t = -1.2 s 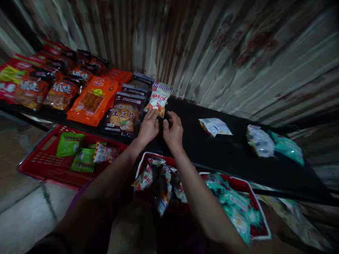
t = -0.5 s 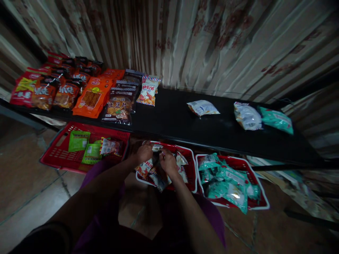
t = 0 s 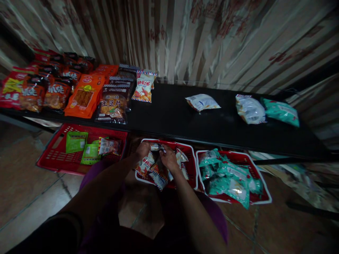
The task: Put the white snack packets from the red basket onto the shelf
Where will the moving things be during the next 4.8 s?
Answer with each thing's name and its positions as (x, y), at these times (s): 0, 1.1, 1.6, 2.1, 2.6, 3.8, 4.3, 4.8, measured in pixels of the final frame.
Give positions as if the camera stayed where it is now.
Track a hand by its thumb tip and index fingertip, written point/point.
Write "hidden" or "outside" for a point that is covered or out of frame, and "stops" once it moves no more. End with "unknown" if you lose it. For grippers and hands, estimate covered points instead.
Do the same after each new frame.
white snack packet with striped edges: (155, 149) (159, 151) (167, 159) (166, 150) (161, 148) (159, 134) (159, 133) (163, 134)
right hand: (178, 154)/(176, 147) (183, 154)/(182, 149) (199, 155)/(195, 154) (197, 146)/(193, 144) (193, 143)/(188, 142) (181, 150)/(182, 141) (182, 148)/(184, 140) (186, 147)/(185, 139)

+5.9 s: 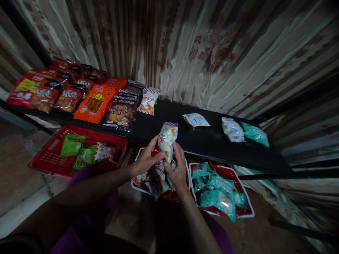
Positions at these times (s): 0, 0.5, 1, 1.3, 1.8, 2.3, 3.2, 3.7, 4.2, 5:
white snack packet with striped edges: (167, 140) (164, 145) (169, 162) (167, 163) (161, 157) (154, 143) (160, 141) (166, 144) (176, 142) (169, 140)
left hand: (180, 156)/(178, 139) (180, 157)/(181, 147) (180, 175)/(187, 163) (183, 164)/(187, 157) (176, 149)/(176, 154) (167, 136)/(170, 139) (178, 149)/(175, 139) (172, 145)/(175, 136) (178, 155)/(184, 143) (176, 148)/(176, 141)
right hand: (180, 163)/(189, 145) (196, 155)/(200, 146) (197, 150)/(195, 153) (194, 150)/(192, 155) (191, 151)/(185, 148) (178, 157)/(178, 147) (184, 156)/(185, 146) (188, 159)/(190, 145) (189, 156)/(190, 146) (188, 151)/(188, 143)

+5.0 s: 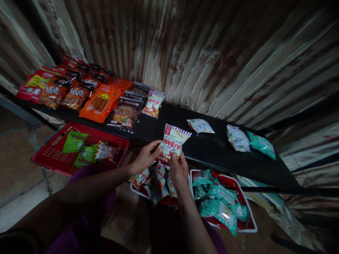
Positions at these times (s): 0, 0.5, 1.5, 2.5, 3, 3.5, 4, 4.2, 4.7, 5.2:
white snack packet with striped edges: (173, 143) (166, 126) (152, 112) (144, 117) stops
left hand: (179, 152)/(179, 145) (171, 134)/(172, 127) (164, 130)/(164, 120) (136, 126)/(138, 115) (139, 129)/(139, 117) (137, 128)/(138, 116) (134, 125)/(137, 117) (134, 124)/(137, 115) stops
right hand: (191, 156)/(191, 148) (182, 136)/(185, 130) (169, 120)/(171, 120) (151, 120)/(154, 112) (151, 118)/(157, 109) (150, 117)/(156, 108) (149, 116)/(156, 109) (147, 116)/(157, 111) (146, 118)/(156, 113) (144, 118)/(155, 113)

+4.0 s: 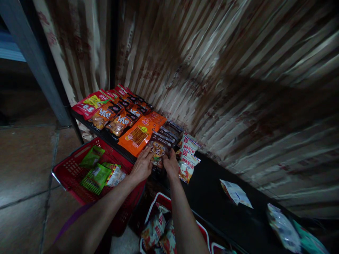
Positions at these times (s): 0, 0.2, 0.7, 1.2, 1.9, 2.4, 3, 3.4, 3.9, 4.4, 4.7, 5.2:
white snack packet with striped edges: (188, 168) (188, 168) (188, 168) (188, 168) (188, 168) (188, 168) (188, 168) (188, 168) (188, 168) (188, 164) (188, 160) (187, 159)
left hand: (166, 164)/(171, 156) (167, 164)/(172, 155) (166, 163)/(172, 153) (166, 162)/(172, 152) (168, 165)/(172, 154) (168, 165)/(173, 154) (165, 161)/(172, 152) (158, 159)/(168, 153) (175, 173)/(184, 170) (191, 180)/(199, 171) (194, 184)/(199, 172) (191, 181)/(198, 170)
right hand: (182, 158)/(188, 151) (181, 158)/(189, 153) (179, 159)/(188, 155) (178, 159)/(188, 155) (171, 145)/(175, 139) (170, 143)/(176, 138) (179, 145)/(183, 139) (177, 175)/(180, 164) (181, 186)/(183, 173) (206, 184)/(210, 176) (207, 174)/(211, 170) (202, 173)/(206, 166)

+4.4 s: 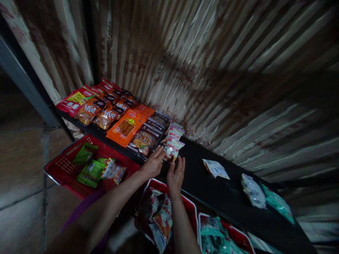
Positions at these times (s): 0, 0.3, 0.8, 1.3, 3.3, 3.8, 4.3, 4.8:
white snack packet with striped edges: hidden hidden hidden hidden (156, 216) (151, 197) (163, 199) (199, 190)
left hand: (177, 163)/(184, 155) (181, 166)/(185, 156) (178, 164)/(184, 154) (178, 165)/(183, 156) outside (163, 211)/(164, 201) (175, 207)/(176, 196) (216, 188)/(212, 187)
right hand: (190, 165)/(194, 158) (191, 156)/(197, 153) (187, 156)/(192, 151) (189, 158)/(192, 153) outside unknown

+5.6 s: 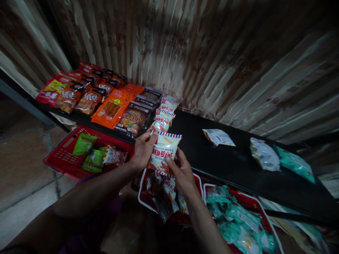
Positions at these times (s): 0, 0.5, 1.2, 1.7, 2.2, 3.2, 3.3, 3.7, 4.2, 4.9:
white snack packet with striped edges: (164, 152) (165, 150) (165, 145) (173, 142) (170, 143) (177, 141) (176, 141) (170, 142) (166, 149) (165, 154)
left hand: (175, 135)/(174, 143) (177, 139)/(179, 140) (175, 136)/(179, 133) (184, 150)/(185, 140) (182, 148)/(185, 143) (184, 151)/(180, 136) (183, 150)/(180, 135) (180, 147)/(184, 141) (173, 138)/(181, 138) (179, 140)/(178, 142)
right hand: (184, 159)/(187, 146) (185, 160)/(189, 146) (185, 160)/(187, 150) (193, 156)/(194, 148) (190, 160)/(195, 148) (195, 161)/(203, 148) (194, 163)/(204, 148) (188, 170)/(188, 156) (198, 164)/(199, 156) (197, 171)/(195, 163)

